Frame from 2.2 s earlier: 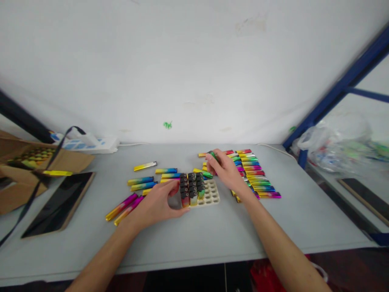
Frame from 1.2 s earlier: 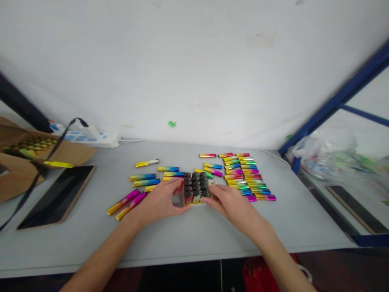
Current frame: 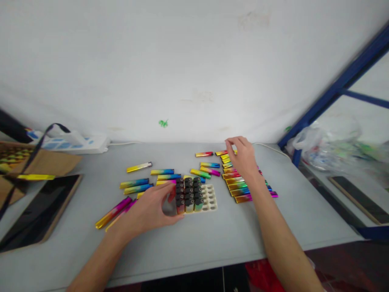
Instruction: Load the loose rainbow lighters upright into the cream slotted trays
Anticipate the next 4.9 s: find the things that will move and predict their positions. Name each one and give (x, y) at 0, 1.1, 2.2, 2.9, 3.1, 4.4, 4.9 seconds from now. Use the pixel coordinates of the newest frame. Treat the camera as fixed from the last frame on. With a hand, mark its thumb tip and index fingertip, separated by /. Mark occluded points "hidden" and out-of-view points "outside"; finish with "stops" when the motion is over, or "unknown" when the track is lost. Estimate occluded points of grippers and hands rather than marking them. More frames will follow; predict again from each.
cream slotted tray: (197, 199) (196, 198) (193, 200) (182, 213) (182, 213) (176, 206) (176, 204)
green-gold lighter: (198, 204) (198, 203) (194, 205) (184, 221) (184, 221) (178, 211) (178, 211)
blue-gold lighter: (210, 165) (210, 165) (210, 165) (210, 165) (210, 165) (204, 164) (200, 164)
left hand: (179, 210)/(174, 203) (180, 211)/(176, 204) (177, 213)/(172, 205) (166, 231)/(156, 224) (166, 231)/(157, 222) (165, 223)/(143, 230) (164, 224)/(146, 228)
right hand: (227, 144)/(224, 144) (239, 143)/(234, 151) (212, 153)/(213, 161) (211, 155)/(211, 160) (213, 163)/(211, 159) (194, 160)/(203, 173) (191, 163)/(196, 172)

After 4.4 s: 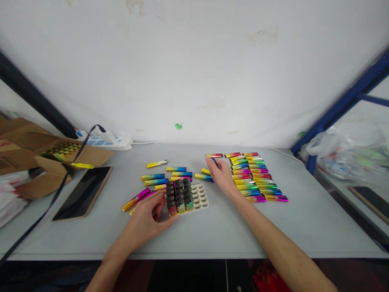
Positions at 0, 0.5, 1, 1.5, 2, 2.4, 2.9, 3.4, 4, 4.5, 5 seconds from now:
cream slotted tray: (188, 199) (188, 198) (188, 199) (189, 198) (189, 202) (190, 217) (183, 199) stops
green-gold lighter: (190, 204) (189, 203) (190, 204) (190, 204) (190, 209) (190, 225) (184, 206) stops
blue-gold lighter: (215, 163) (211, 163) (198, 177) (197, 179) (196, 185) (199, 198) (190, 183) (188, 181) (188, 182) (189, 182) (194, 186)
blue-gold lighter: (204, 178) (204, 178) (204, 178) (204, 178) (204, 178) (205, 177) (206, 164) (213, 161) (208, 169) (197, 180) (190, 183)
left hand: (178, 213)/(159, 216) (177, 213)/(162, 215) (176, 212)/(162, 215) (176, 212)/(161, 214) (177, 219)/(163, 217) (175, 231)/(170, 216) (173, 215)/(157, 224) (171, 212)/(157, 220) stops
right hand: (205, 159)/(214, 171) (203, 161)/(207, 170) (196, 171)/(206, 181) (193, 180)/(201, 184) (211, 167)/(208, 159) (208, 181)/(208, 177) (207, 167)/(208, 162) (209, 155)/(205, 159) (198, 166)/(205, 174) (192, 178)/(200, 184) (186, 189)/(193, 188)

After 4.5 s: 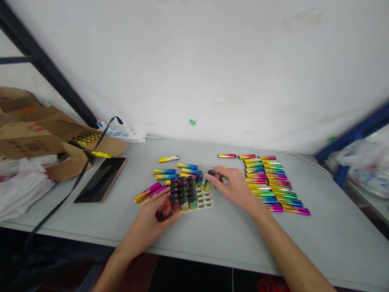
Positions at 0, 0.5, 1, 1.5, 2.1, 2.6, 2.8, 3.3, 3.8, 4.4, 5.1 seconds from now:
cream slotted tray: (192, 197) (192, 197) (198, 211) (194, 201) (187, 193) (187, 192) (188, 192) (188, 192) (188, 192) (188, 194) (196, 212)
green-gold lighter: (193, 203) (194, 203) (199, 219) (196, 209) (188, 199) (188, 198) (188, 198) (188, 198) (189, 199) (190, 200) (201, 221)
blue-gold lighter: (199, 180) (204, 185) (208, 191) (203, 184) (193, 176) (193, 176) (194, 175) (194, 175) (194, 175) (199, 183) (208, 193)
blue-gold lighter: (209, 180) (201, 182) (209, 197) (204, 189) (194, 182) (194, 182) (194, 181) (194, 181) (195, 181) (201, 188) (209, 198)
blue-gold lighter: (187, 166) (187, 166) (187, 166) (194, 159) (226, 160) (223, 168) (220, 168) (221, 170) (211, 169) (198, 184) (209, 205)
left hand: (180, 210)/(166, 217) (180, 211)/(167, 215) (182, 226)/(167, 224) (180, 218)/(165, 222) (179, 209)/(169, 207) (179, 210)/(167, 209) (178, 209)/(166, 210) (178, 209)/(165, 211) (178, 209)/(167, 212) (178, 209)/(167, 213) (180, 228)/(165, 226)
right hand: (204, 177)/(211, 184) (197, 188)/(204, 187) (201, 166)/(203, 168) (197, 162)/(197, 159) (225, 154)/(220, 158) (214, 163)/(221, 178) (212, 165)/(218, 178) (212, 167)/(219, 179) (206, 170)/(209, 175) (196, 188)/(201, 190) (194, 173)/(197, 171)

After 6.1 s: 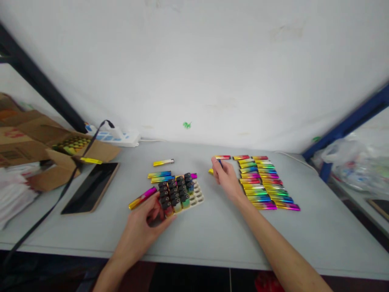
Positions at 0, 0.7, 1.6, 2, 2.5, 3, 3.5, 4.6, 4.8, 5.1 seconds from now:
cream slotted tray: (182, 195) (182, 195) (183, 197) (183, 197) (182, 197) (187, 210) (189, 205) (185, 197) stops
green-gold lighter: (185, 202) (185, 201) (187, 201) (187, 202) (189, 201) (195, 215) (195, 210) (187, 204) stops
blue-gold lighter: (220, 165) (218, 168) (197, 190) (197, 194) (194, 192) (199, 205) (201, 201) (194, 194) stops
blue-gold lighter: (160, 174) (160, 174) (160, 174) (160, 174) (160, 174) (160, 175) (190, 156) (214, 169) stops
left hand: (174, 213)/(165, 208) (175, 212)/(164, 211) (174, 214)/(167, 206) (173, 215)/(156, 222) (174, 217)/(155, 224) (176, 230)/(157, 230) (175, 223)/(160, 225) (176, 214)/(161, 219) stops
right hand: (212, 158)/(217, 173) (207, 162)/(215, 177) (195, 196)/(200, 198) (195, 200)/(196, 198) (195, 202)/(202, 199) (161, 177)/(165, 175) (188, 160)/(190, 157) (205, 167)/(213, 179) (202, 165)/(211, 179) (204, 168)/(211, 180)

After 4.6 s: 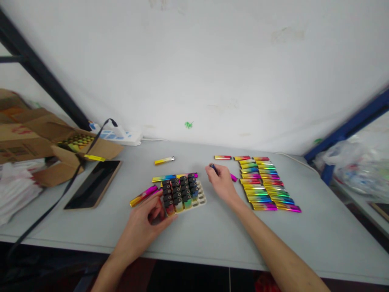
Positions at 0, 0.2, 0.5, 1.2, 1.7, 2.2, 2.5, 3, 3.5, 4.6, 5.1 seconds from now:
cream slotted tray: (185, 195) (185, 196) (184, 195) (185, 196) (185, 194) (186, 200) (190, 208) (189, 209) (182, 192) (181, 194) (181, 204)
green-gold lighter: (187, 202) (187, 203) (187, 202) (187, 202) (188, 201) (191, 205) (197, 215) (196, 217) (187, 198) (183, 201) (182, 212)
blue-gold lighter: (214, 168) (213, 169) (213, 170) (212, 180) (199, 195) (200, 201) (206, 212) (205, 213) (195, 195) (192, 198) (192, 211)
blue-gold lighter: (164, 178) (164, 178) (164, 178) (164, 178) (164, 178) (164, 178) (164, 178) (171, 165) (221, 166) (215, 170) (208, 171)
left hand: (176, 212)/(161, 216) (175, 212)/(159, 218) (175, 212)/(159, 217) (175, 212)/(158, 219) (175, 213)/(160, 218) (176, 219)/(157, 224) (177, 229)/(159, 228) (177, 227)/(158, 227) (174, 209)/(155, 218) (172, 212)/(158, 214) (171, 219)/(159, 214)
right hand: (205, 166)/(213, 178) (202, 164)/(211, 178) (205, 167)/(211, 179) (208, 174)/(219, 185) (198, 200)/(207, 207) (200, 191)/(204, 194) (174, 173)/(176, 173) (175, 168)/(175, 164) (218, 163)/(217, 165) (208, 171)/(205, 174) (203, 171)/(205, 163)

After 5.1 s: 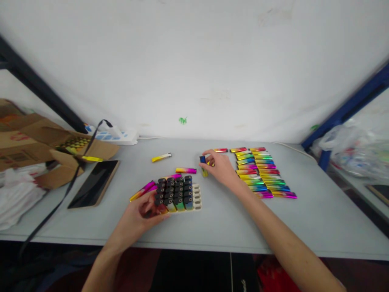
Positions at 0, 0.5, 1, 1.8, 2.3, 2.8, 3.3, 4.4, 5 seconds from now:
cream slotted tray: (179, 197) (182, 199) (180, 195) (180, 194) (180, 193) (180, 193) (185, 199) (189, 208) (188, 210)
green-gold lighter: (180, 204) (184, 206) (181, 202) (180, 201) (180, 201) (180, 201) (187, 208) (193, 218) (192, 219)
blue-gold lighter: (189, 204) (193, 205) (190, 202) (189, 199) (189, 199) (189, 198) (196, 205) (203, 215) (203, 216)
blue-gold lighter: (204, 165) (193, 159) stops
magenta-gold lighter: (186, 170) (187, 170) (204, 159) (210, 162) (202, 170) (198, 174) (200, 181) (207, 189) (206, 190)
left hand: (169, 212)/(157, 208) (171, 213)/(166, 198) (169, 210)/(163, 204) (169, 210)/(158, 208) (170, 210)/(161, 203) (170, 210)/(163, 202) (174, 217)/(164, 210) (174, 226)/(156, 223) (175, 228)/(160, 224)
right hand: (199, 165)/(201, 157) (188, 171)/(189, 167) (202, 156)/(202, 154) (202, 160)/(207, 171) (196, 162)/(199, 170) (196, 171)/(202, 179) (200, 181)/(197, 173) (224, 157)/(223, 158) (223, 178)/(216, 169)

